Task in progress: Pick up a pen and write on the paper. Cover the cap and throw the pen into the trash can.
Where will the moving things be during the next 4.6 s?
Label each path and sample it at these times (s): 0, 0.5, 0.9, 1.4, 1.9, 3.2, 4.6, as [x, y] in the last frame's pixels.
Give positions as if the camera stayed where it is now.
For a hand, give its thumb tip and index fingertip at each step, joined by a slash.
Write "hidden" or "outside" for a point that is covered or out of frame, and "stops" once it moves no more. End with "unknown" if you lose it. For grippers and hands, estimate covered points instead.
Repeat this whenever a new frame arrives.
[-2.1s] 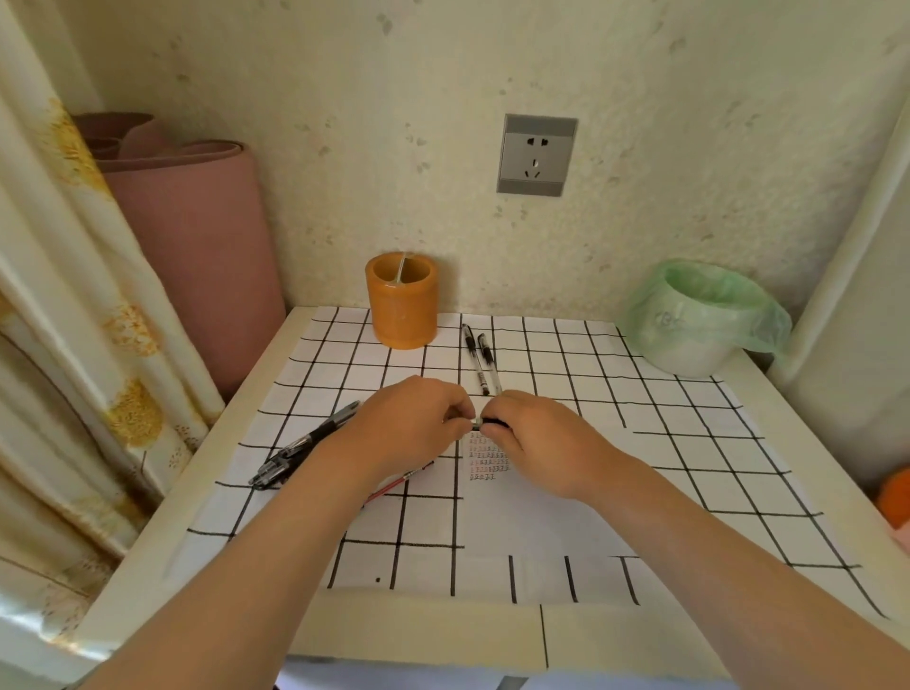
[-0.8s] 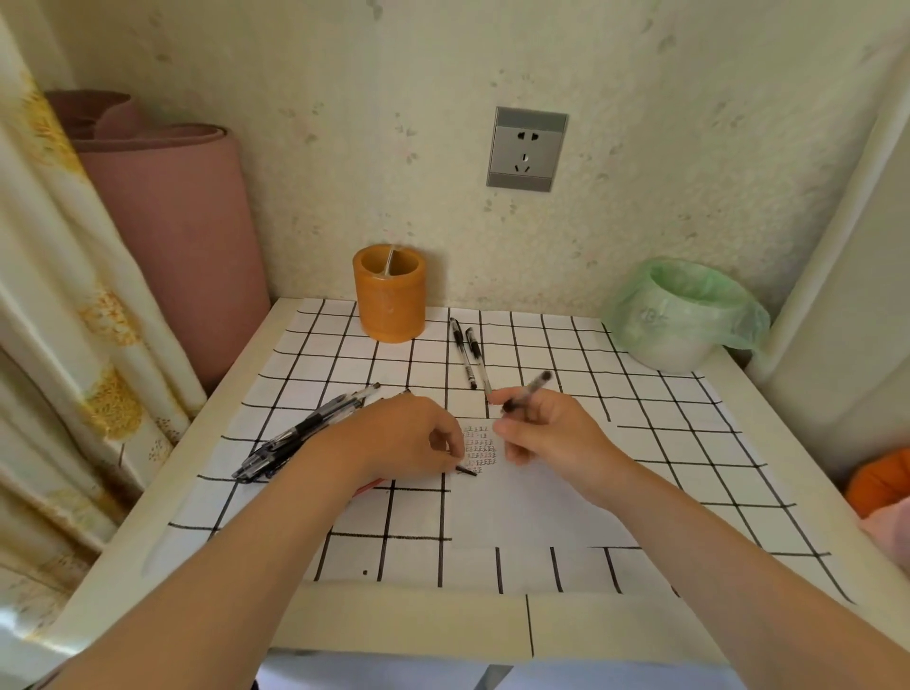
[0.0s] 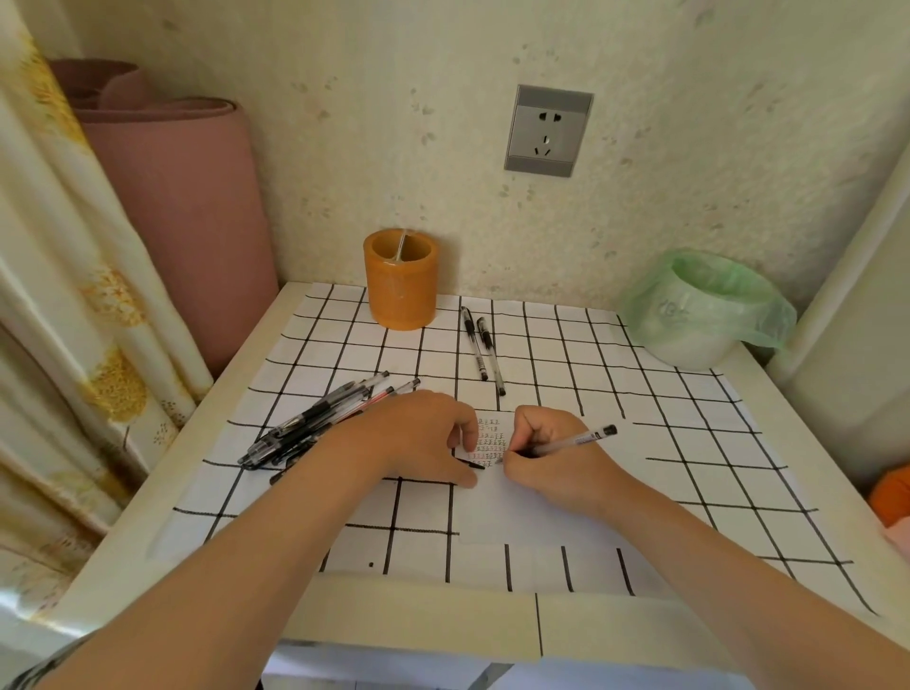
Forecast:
black gel pen: [564, 442] [559, 449] [561, 450] [561, 450] [567, 437] [523, 418] [612, 387]
clear pen cap with black clip: [471, 464] [471, 464] [470, 463] [470, 463] [472, 462] [481, 416] [558, 360]
left hand: [476, 479]/[473, 448] [476, 479]/[475, 446] [476, 478]/[474, 447] [477, 478]/[475, 446] [475, 479]/[474, 446] [473, 407]/[478, 409] [568, 362]/[570, 355]
right hand: [509, 460]/[519, 459] [505, 462]/[517, 462] [504, 463]/[518, 461] [505, 464]/[514, 461] [505, 451]/[518, 450] [505, 424]/[496, 413] [589, 396]/[578, 395]

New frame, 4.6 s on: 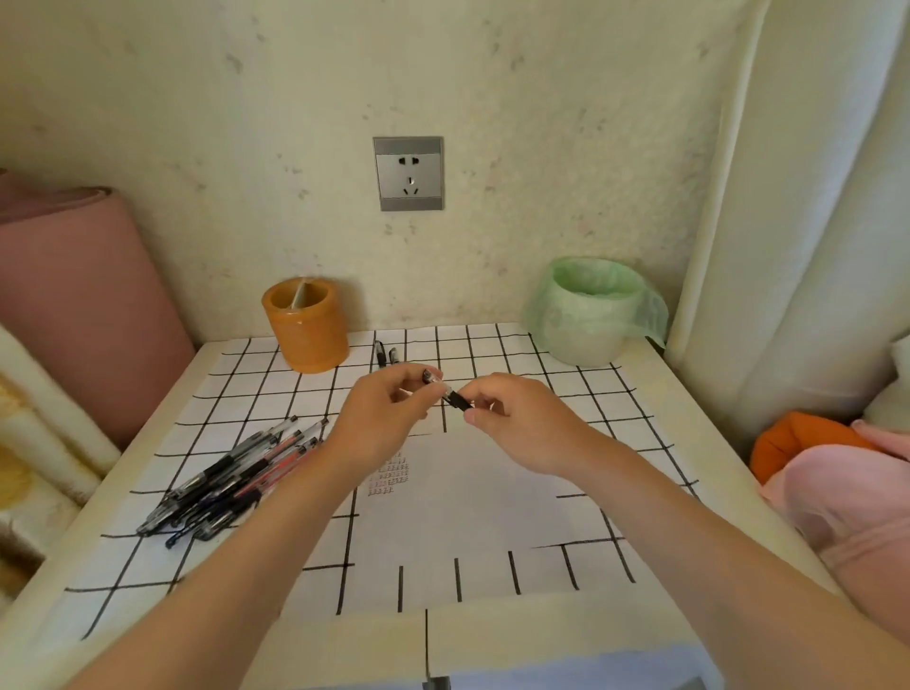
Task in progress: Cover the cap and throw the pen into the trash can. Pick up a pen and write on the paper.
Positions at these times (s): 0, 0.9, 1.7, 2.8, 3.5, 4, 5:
black gel pen: [461, 401] [570, 269] [545, 281] hidden hidden hidden hidden
red gel pen: [283, 509] [283, 509] [283, 509] [271, 465] [382, 429] [382, 444] [422, 422]
clear pen cap with black clip: [434, 381] [559, 257] hidden hidden hidden hidden hidden
clear pen cap with black clip: hidden hidden hidden [252, 472] [364, 431] [370, 444] [363, 470]
left hand: [442, 382]/[445, 375] [502, 387]/[498, 364] [381, 393]/[387, 387] [261, 472]/[261, 488] [362, 433]/[371, 429] [377, 449]/[372, 446] [351, 463]/[355, 461]
right hand: [467, 410]/[457, 411] [596, 280]/[585, 286] [391, 362]/[386, 370] [314, 446]/[308, 451] [384, 433]/[383, 436] [382, 448]/[384, 451] [399, 438]/[380, 439]

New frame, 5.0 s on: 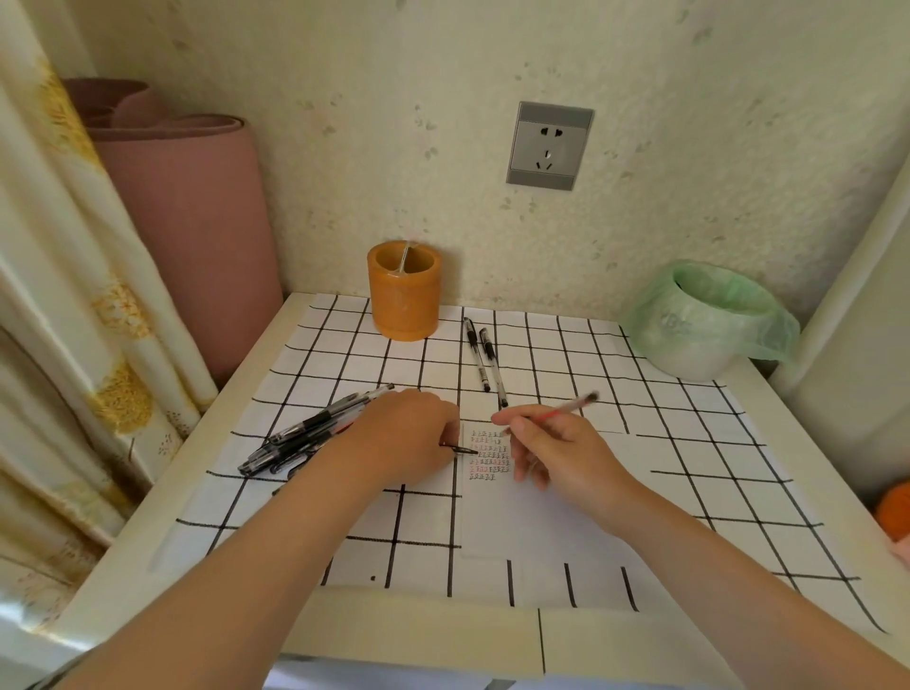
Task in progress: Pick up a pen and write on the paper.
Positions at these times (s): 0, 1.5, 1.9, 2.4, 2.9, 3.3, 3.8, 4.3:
red gel pen: [550, 414] [561, 462] [561, 461] [562, 463] [564, 467] [564, 466] [564, 466] [558, 434]
clear pen cap with black clip: [464, 450] [463, 476] stops
left hand: [453, 441]/[455, 439] [486, 502]/[494, 426] [486, 501]/[494, 425] [486, 501]/[494, 424] [486, 501]/[493, 425] [485, 502]/[493, 426] [485, 503]/[492, 426] [457, 477]/[464, 439]
right hand: [512, 425]/[492, 422] [508, 476]/[516, 476] [507, 474]/[516, 474] [505, 474]/[516, 475] [508, 481]/[519, 479] [508, 479]/[519, 481] [508, 485]/[521, 481] [533, 427]/[505, 403]

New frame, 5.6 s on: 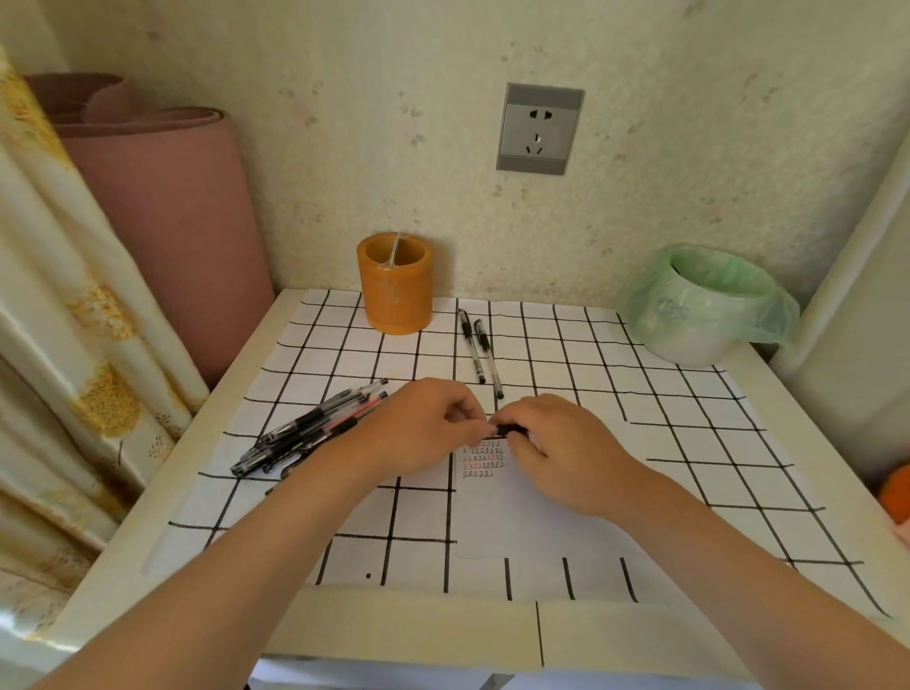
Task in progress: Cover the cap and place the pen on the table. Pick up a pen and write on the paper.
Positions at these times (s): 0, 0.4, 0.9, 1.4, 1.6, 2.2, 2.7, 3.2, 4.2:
red gel pen: [515, 428] [517, 447] [481, 404] [513, 347] [500, 353] [501, 364] stops
red gel pen: hidden hidden hidden [371, 436] [374, 432] [370, 442] [382, 442] [462, 416] [507, 426]
clear pen cap with black clip: [485, 424] [498, 453] [438, 379] [495, 325] [485, 329] stops
clear pen cap with black clip: hidden hidden hidden hidden hidden hidden hidden [444, 414] [481, 420]
left hand: [494, 430]/[486, 429] [504, 421]/[500, 449] [441, 364]/[446, 363] [380, 415]/[377, 410] [368, 448]/[362, 430] [351, 461]/[371, 431] [374, 451]/[373, 423] [446, 410]/[440, 435] [478, 426]/[470, 421]
right hand: [505, 434]/[493, 435] [475, 457]/[544, 464] [502, 420]/[484, 409] [529, 361]/[520, 366] [510, 360]/[513, 368] [380, 447]/[370, 432] [392, 435]/[387, 430] [450, 423]/[445, 423] [487, 427]/[481, 418]

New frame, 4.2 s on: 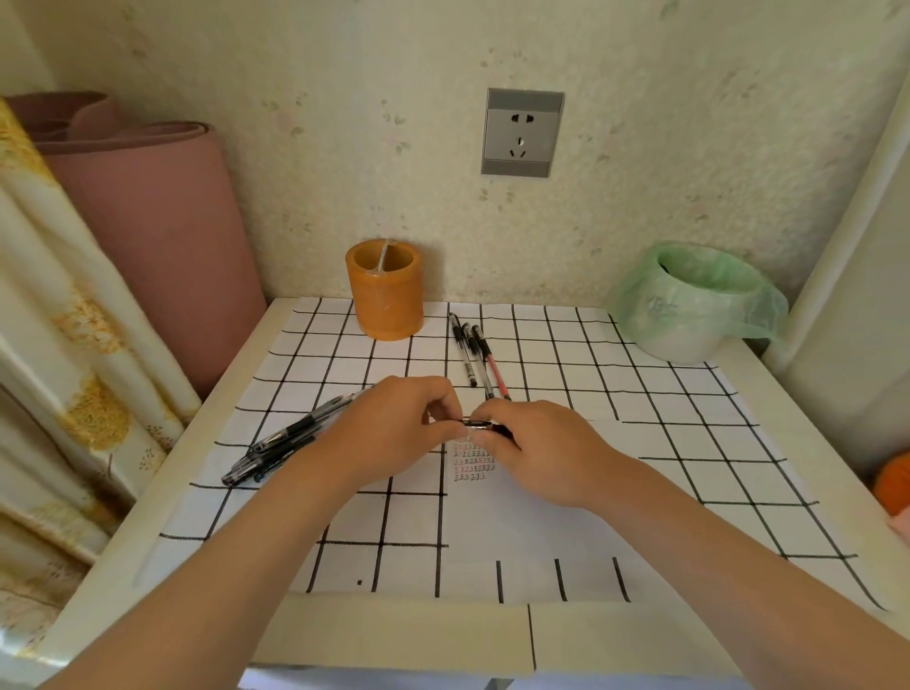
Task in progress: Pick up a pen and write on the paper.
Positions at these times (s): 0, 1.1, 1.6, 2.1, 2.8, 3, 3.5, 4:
red gel pen: [496, 428] [557, 427] [556, 457] [555, 457] [554, 463] [555, 460] stops
clear pen cap with black clip: [471, 423] [445, 452] stops
left hand: [468, 428]/[459, 424] [478, 484]/[476, 420] [479, 486]/[473, 409] stops
right hand: [476, 430]/[471, 420] [504, 445]/[504, 446] [494, 473]/[505, 471] stops

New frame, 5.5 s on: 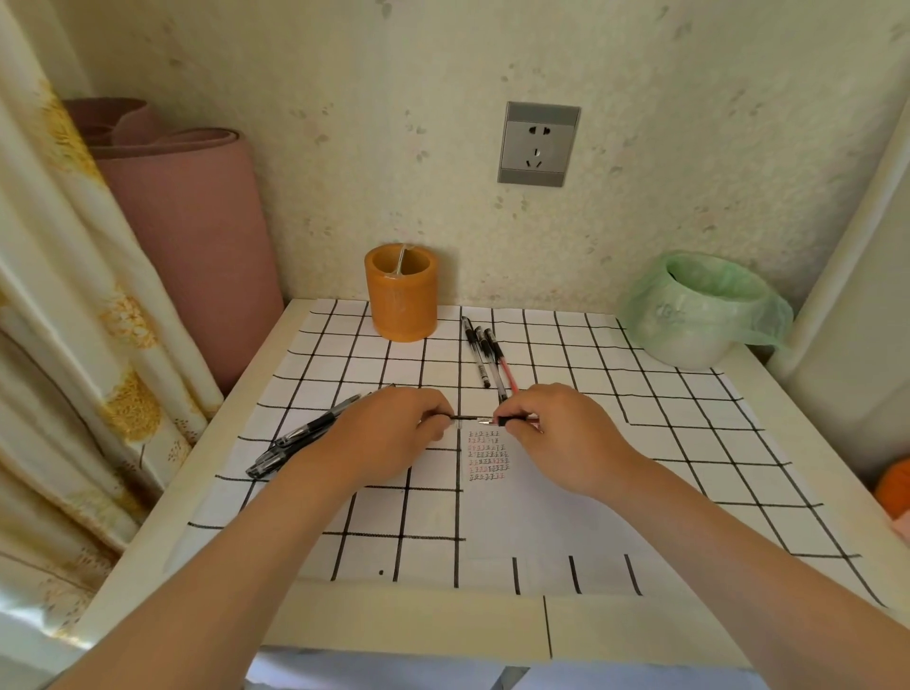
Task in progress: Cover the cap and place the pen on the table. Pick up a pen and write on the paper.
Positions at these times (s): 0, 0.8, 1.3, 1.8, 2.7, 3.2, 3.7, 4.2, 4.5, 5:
red gel pen: [518, 421] [506, 454] [483, 415] [539, 360] [513, 360] stops
red gel pen: [352, 430] [352, 430] hidden hidden [371, 436] [396, 432] [479, 388] [507, 400] [504, 398] [513, 403]
clear pen cap with black clip: [464, 417] [486, 469] [435, 395] [523, 326] [498, 336] stops
left hand: [445, 416]/[454, 421] [495, 460]/[484, 477] [437, 385]/[436, 392] [403, 416]/[399, 417] [344, 458]/[355, 444] [367, 443]/[382, 425] [471, 387]/[464, 383] [497, 405]/[496, 399] [494, 401]/[493, 400] [485, 401]/[481, 400]
right hand: [509, 420]/[492, 415] [456, 472]/[528, 468] [500, 428]/[481, 411] [548, 382]/[545, 392] [385, 434]/[370, 427] [414, 429]/[406, 422] [462, 397]/[457, 386] [506, 403]/[505, 406] [502, 402]/[504, 405] [493, 406]/[491, 386]

